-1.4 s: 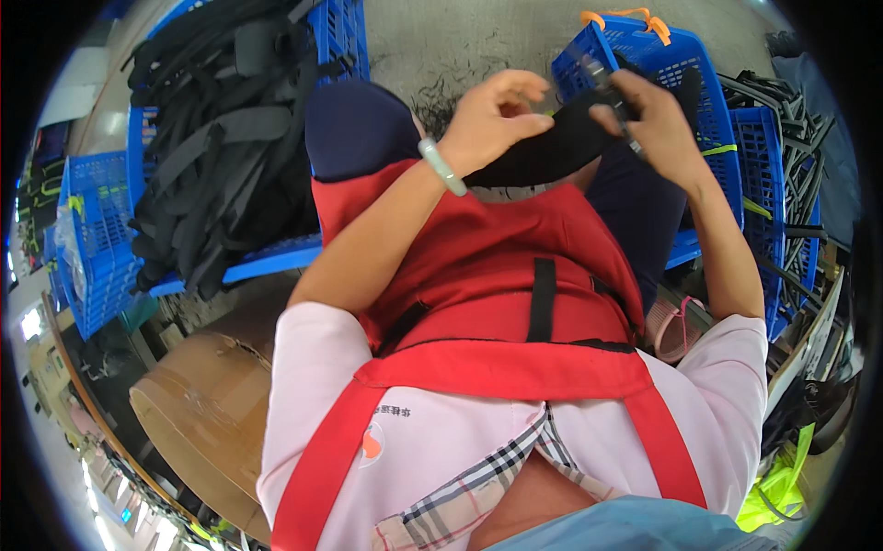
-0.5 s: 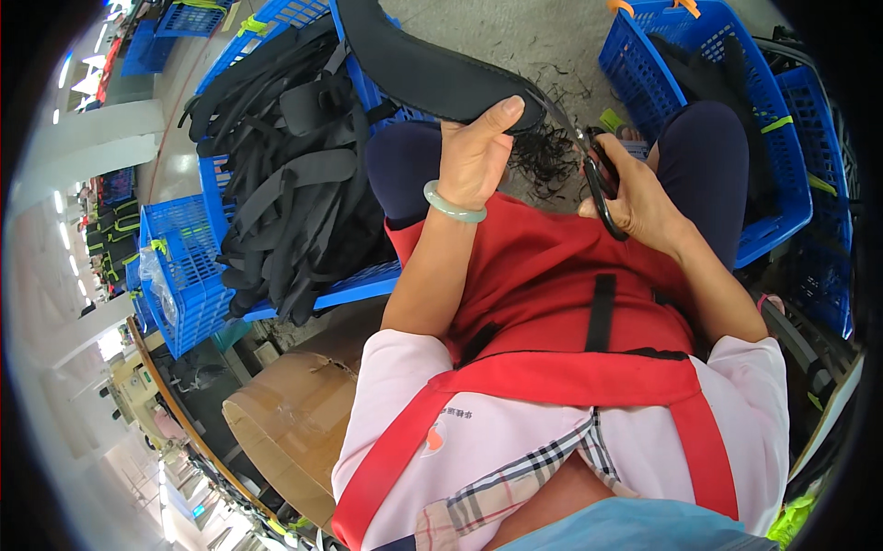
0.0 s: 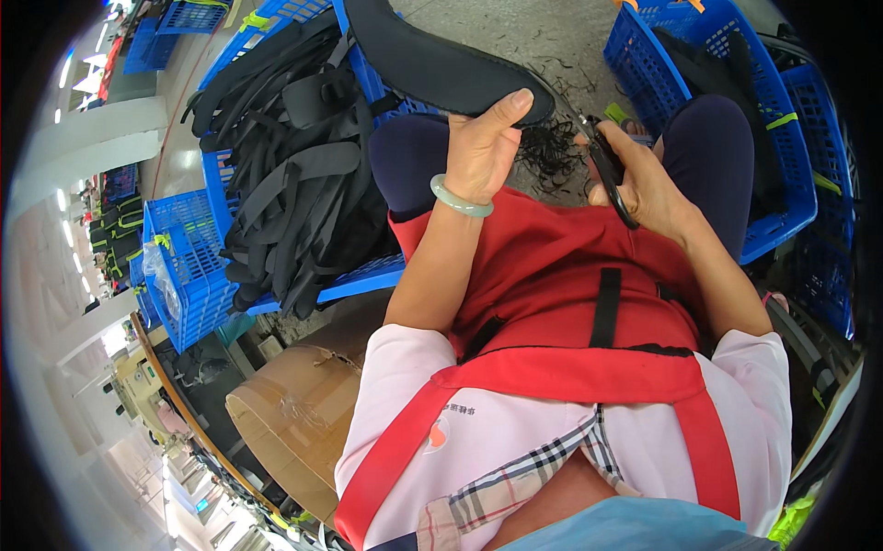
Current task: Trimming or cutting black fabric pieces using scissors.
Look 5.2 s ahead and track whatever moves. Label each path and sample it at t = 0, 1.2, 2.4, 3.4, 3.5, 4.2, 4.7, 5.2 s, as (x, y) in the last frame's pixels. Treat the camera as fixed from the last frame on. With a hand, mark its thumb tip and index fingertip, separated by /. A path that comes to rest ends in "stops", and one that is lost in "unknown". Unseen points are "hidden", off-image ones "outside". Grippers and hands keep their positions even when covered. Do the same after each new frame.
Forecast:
black padded fabric strap: (407, 61) (439, 52) (441, 58) (440, 60) (442, 63) (439, 62) (447, 64) (456, 68)
left hand: (520, 99)/(503, 76) (521, 103)/(508, 82) (526, 113)/(516, 95) (526, 119)/(512, 99) (525, 120)/(511, 99) (516, 112)/(503, 90) (517, 114)/(507, 95) (503, 102)/(495, 83)
right hand: (578, 200)/(595, 158) (585, 191)/(607, 160) (584, 189)/(605, 168) (573, 195)/(604, 165) (573, 189)/(602, 163) (569, 180)/(588, 148) (576, 188)/(593, 142) (584, 174)/(598, 145)

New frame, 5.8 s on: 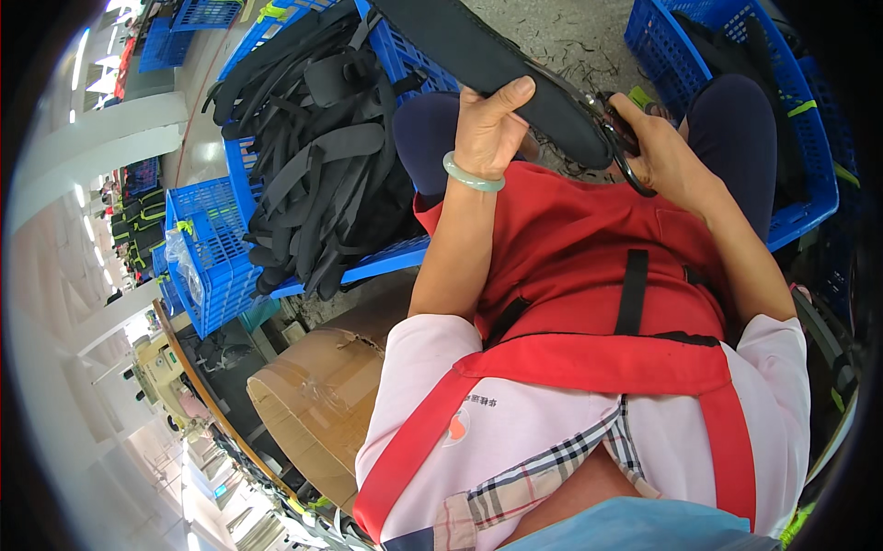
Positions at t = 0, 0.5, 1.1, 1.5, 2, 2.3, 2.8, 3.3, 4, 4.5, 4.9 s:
black padded fabric strap: (476, 50) (470, 54) (484, 52) (491, 60) (488, 52) (506, 53) (513, 93) (532, 97) (545, 105) stops
black-handled scissors: (604, 117) (604, 119) (607, 114) (595, 108) (596, 102) (624, 82) (643, 131) (604, 111) stops
left hand: (526, 87)/(512, 58) (527, 89)/(513, 59) (508, 69)/(501, 46) (535, 83)/(522, 63) (541, 83)/(528, 64) (552, 85)/(542, 67) (508, 77)/(502, 56) (528, 93)/(518, 69) (534, 98)/(523, 77) (525, 85)/(519, 65) (523, 85)/(513, 66)
right hand: (601, 169)/(611, 122) (603, 164)/(619, 125) (614, 141)/(618, 114) (603, 139)/(608, 106) (602, 133)/(610, 109) (601, 113)/(606, 112) (640, 156)/(633, 136) (610, 168)/(615, 120) (612, 148)/(614, 119) (602, 144)/(611, 116) (613, 152)/(616, 112)

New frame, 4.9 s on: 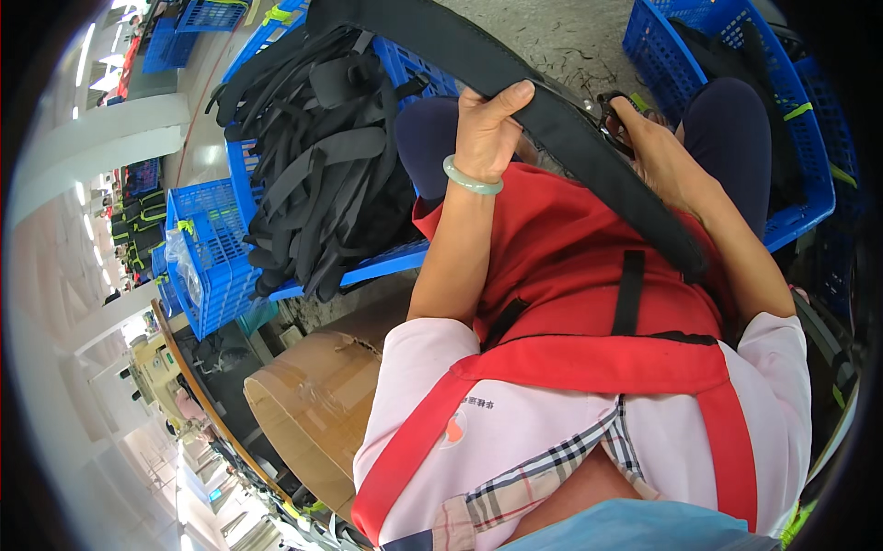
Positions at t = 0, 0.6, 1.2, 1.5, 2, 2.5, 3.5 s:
black padded fabric strap: (541, 110) (558, 122) (555, 121) (553, 122) (555, 127) (560, 130) (572, 139)
left hand: (523, 90)/(513, 71) (540, 99)/(532, 80) (533, 92)/(519, 73) (531, 92)/(517, 75) (531, 93)/(518, 76) (511, 81)/(504, 62) (525, 81)/(517, 64)
right hand: (610, 156)/(613, 117) (597, 147)/(610, 125) (598, 144)/(605, 112) (597, 150)/(602, 117) (599, 151)/(602, 115) (601, 140)/(604, 114) (592, 127)/(601, 118)

